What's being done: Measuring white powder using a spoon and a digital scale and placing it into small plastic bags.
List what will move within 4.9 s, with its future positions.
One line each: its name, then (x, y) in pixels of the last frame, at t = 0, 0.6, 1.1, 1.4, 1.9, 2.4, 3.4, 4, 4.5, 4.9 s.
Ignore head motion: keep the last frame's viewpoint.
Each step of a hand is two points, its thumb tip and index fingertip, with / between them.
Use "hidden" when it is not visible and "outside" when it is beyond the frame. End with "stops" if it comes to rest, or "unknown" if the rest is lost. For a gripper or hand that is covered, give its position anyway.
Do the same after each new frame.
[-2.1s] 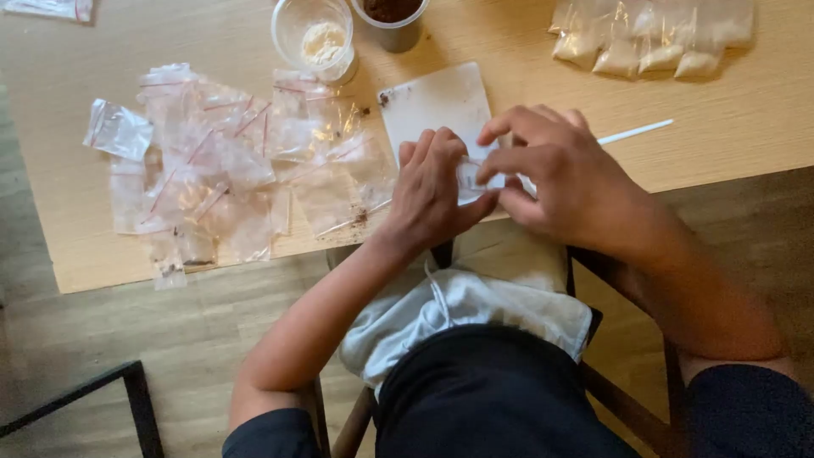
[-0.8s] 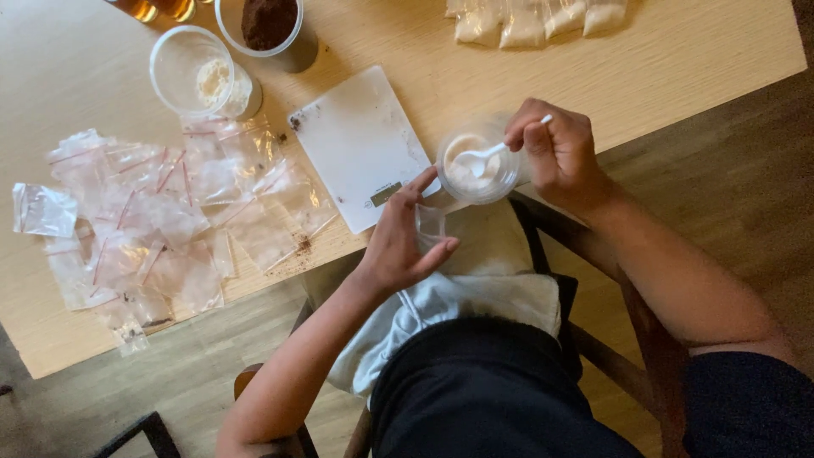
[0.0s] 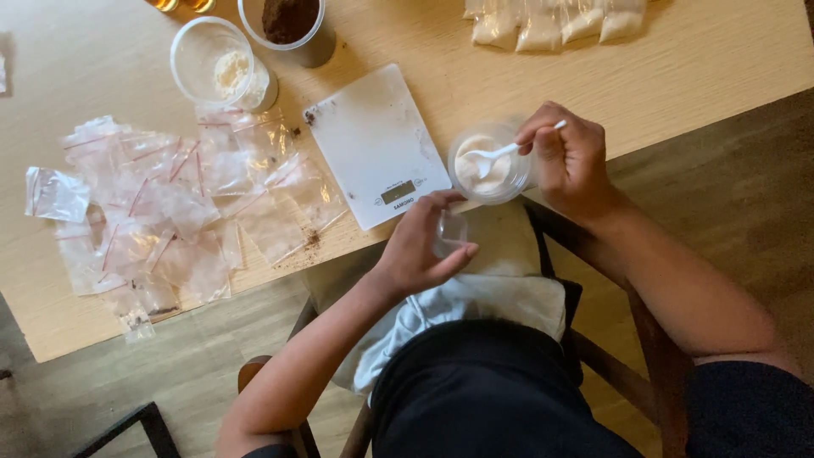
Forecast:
white plastic spoon: (507, 149) (518, 140) (534, 128) (522, 160) (501, 201) (514, 208) (514, 152) (521, 143) (538, 149) (510, 204)
small clear zip bag with white powder: (450, 230) (440, 217) (440, 213) (444, 222) (452, 228) (450, 233) (446, 230) (447, 229) (448, 227) (450, 233)
left hand: (475, 251)/(455, 203) (465, 228)/(446, 195) (466, 225)/(432, 197) (472, 234)/(439, 204) (477, 241)/(447, 208) (477, 244)/(452, 211) (472, 242)/(448, 195) (471, 239)/(446, 201) (471, 237)/(445, 207) (475, 241)/(448, 209)
right hand: (540, 129)/(519, 144) (567, 90)/(545, 117) (601, 76)/(579, 97) (580, 112)/(551, 136) (544, 179)/(518, 195) (585, 202)/(539, 210) (558, 115)/(529, 137) (564, 93)/(544, 121) (603, 94)/(578, 121) (566, 193)/(534, 193)

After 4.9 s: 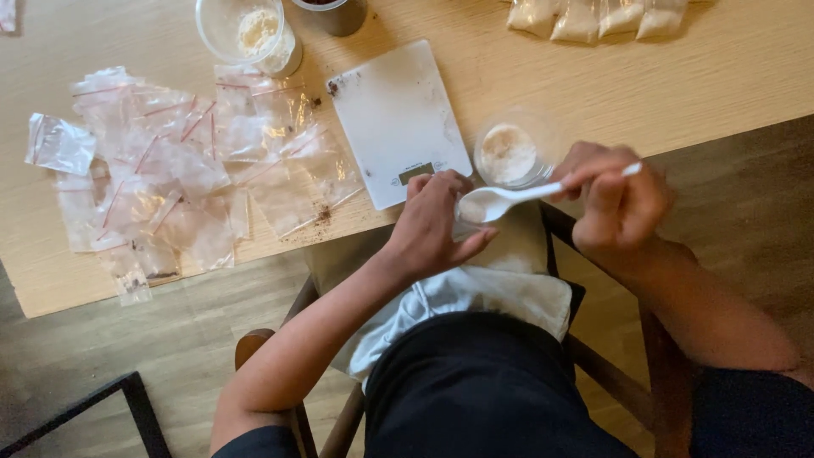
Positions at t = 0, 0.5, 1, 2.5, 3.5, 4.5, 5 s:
white plastic spoon: (539, 191) (579, 171) (549, 133) (546, 194) (577, 127) (599, 129) (579, 123)
small clear zip bag with white powder: (468, 219) (470, 218) (467, 218) (470, 217) (183, 217) (450, 210) (451, 215)
left hand: (494, 229)/(468, 194) (491, 230)/(471, 197) (496, 227)/(469, 187) (493, 231)/(469, 193) (112, 239)/(203, 194) (490, 229)/(458, 183) (481, 231)/(457, 194)
right hand: (606, 180)/(567, 180) (669, 186)/(627, 171) (558, 165)/(539, 153) (611, 186)/(567, 190) (656, 104)/(638, 112) (570, 159)/(544, 160) (605, 104)/(564, 130)

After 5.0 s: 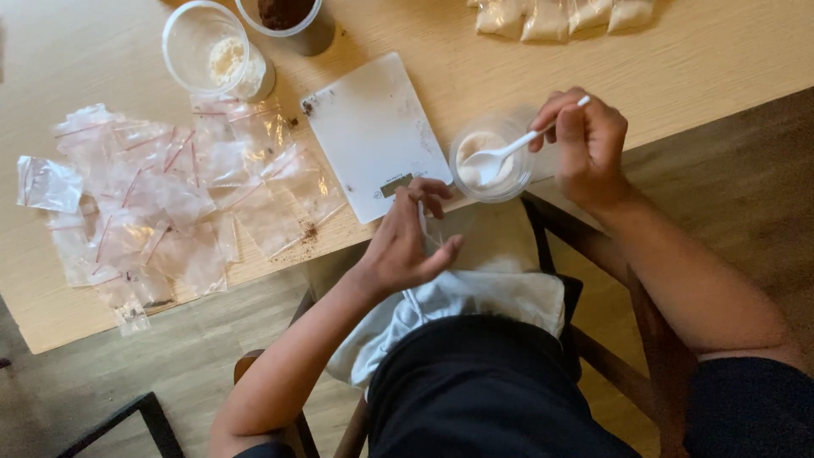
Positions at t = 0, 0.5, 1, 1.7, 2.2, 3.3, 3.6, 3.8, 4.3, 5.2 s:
white plastic spoon: (519, 144) (538, 127) (521, 175) (491, 236) (555, 137) (435, 239) stops
small clear zip bag with white powder: (430, 225) (433, 223) (440, 221) (447, 225) (347, 203) (383, 318) (383, 299) (380, 281) (377, 240) (384, 244)
left hand: (460, 240)/(435, 204) (464, 233)/(440, 204) (472, 240)/(439, 203) (470, 240)/(445, 202) (370, 227)/(337, 188) (327, 442)/(389, 313) (347, 378)/(383, 335) (357, 346)/(366, 265) (360, 271)/(359, 257) (375, 260)/(364, 263)
right hand: (569, 107)/(535, 133) (610, 69)/(577, 94) (586, 129)/(553, 152) (530, 260)/(507, 244) (632, 125)/(589, 126) (391, 290)/(394, 261) (411, 284)/(421, 275) (421, 251)/(419, 251) (430, 222)/(434, 207) (420, 218)/(423, 215)

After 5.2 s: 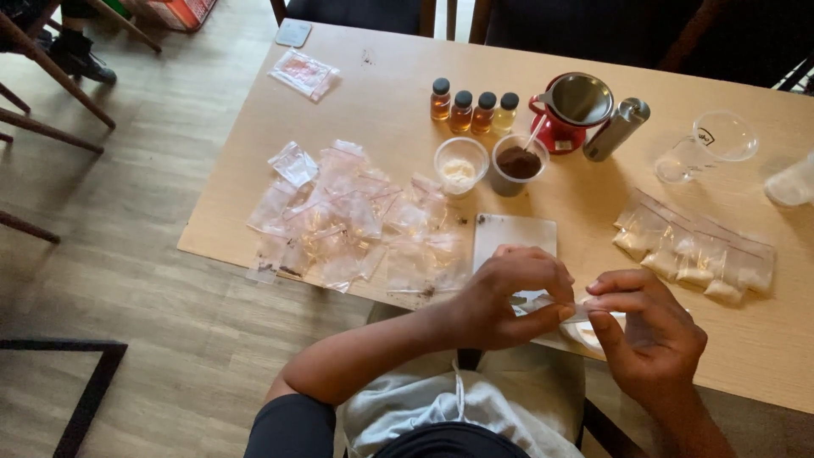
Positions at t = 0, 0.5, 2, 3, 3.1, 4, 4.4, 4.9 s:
small clear zip bag with white powder: (568, 309) (568, 306) (573, 310) (578, 311) (579, 315) (583, 316) (685, 301) (788, 284)
left hand: (573, 310)/(560, 310) (577, 312)/(574, 307) (581, 318)/(571, 311) (574, 309)/(567, 308) (576, 313)/(573, 309) (573, 306)/(571, 310) (494, 267)/(495, 232) (462, 272)/(466, 268)
right hand: (595, 308)/(592, 309) (589, 306)/(592, 305) (586, 309)/(592, 308) (597, 318)/(600, 318) (599, 315)/(604, 313) (603, 307)/(611, 311) (726, 296)/(727, 298) outside

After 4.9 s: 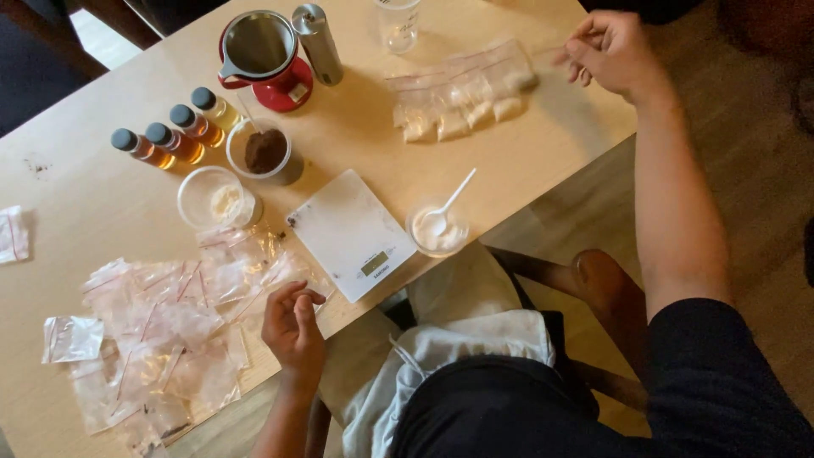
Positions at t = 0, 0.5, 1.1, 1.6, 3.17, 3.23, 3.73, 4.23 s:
small clear zip bag with white powder: (534, 69) (556, 72) (525, 82) stops
left hand: (302, 296)/(306, 286) (293, 292)/(299, 286) (125, 368)/(138, 344) (206, 301)/(192, 301) (166, 267)/(161, 264) (170, 266)/(162, 263) (105, 272)/(102, 279) unknown
right hand: (567, 42)/(573, 51) (586, 15)/outside (534, 136)/(545, 115) (550, 129)/(556, 144) (568, 126)/(564, 129) (568, 126)/(564, 128) (570, 126)/(566, 129) (576, 119)/(573, 125)

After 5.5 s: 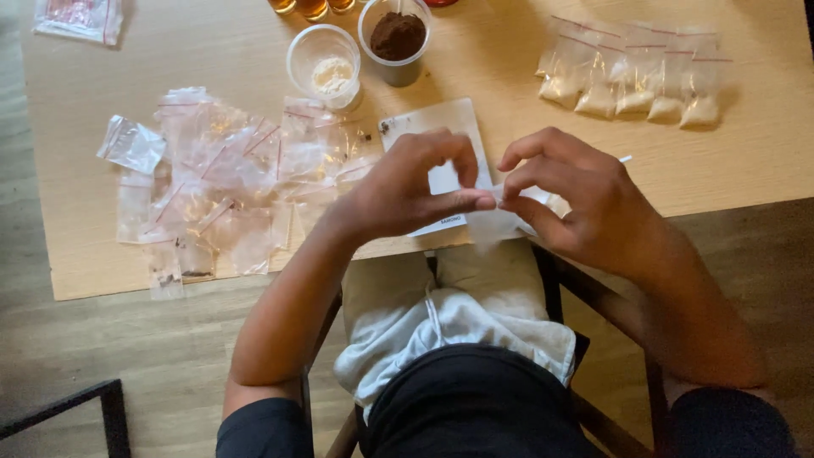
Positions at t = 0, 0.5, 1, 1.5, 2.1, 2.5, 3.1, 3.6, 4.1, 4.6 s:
white plastic spoon: (621, 160) (621, 160) (621, 160) (621, 160) (621, 160) (564, 179) (563, 199) (566, 204) (568, 204) (582, 196)
small clear empty zip bag: (493, 216) (494, 211) (492, 206) (507, 198) (521, 190) (469, 184) (472, 217) (481, 233) (477, 235) (469, 228)
left hand: (492, 211)/(472, 182) (493, 233)/(538, 198) (517, 242)/(522, 178) (512, 219)/(510, 200) (522, 225)/(518, 180) (475, 188)/(489, 174) (486, 236)/(482, 200) (500, 260)/(493, 213) (494, 263)/(483, 214) (490, 253)/(469, 207)
right hand: (501, 201)/(509, 195) (519, 206)/(517, 206) (570, 200)/(565, 151) (671, 172)/(690, 114) (653, 159)/(676, 88) (586, 178)/(596, 138) (589, 196)/(573, 197) (598, 194)/(580, 200) (613, 181)/(590, 196) (649, 169)/(621, 184)

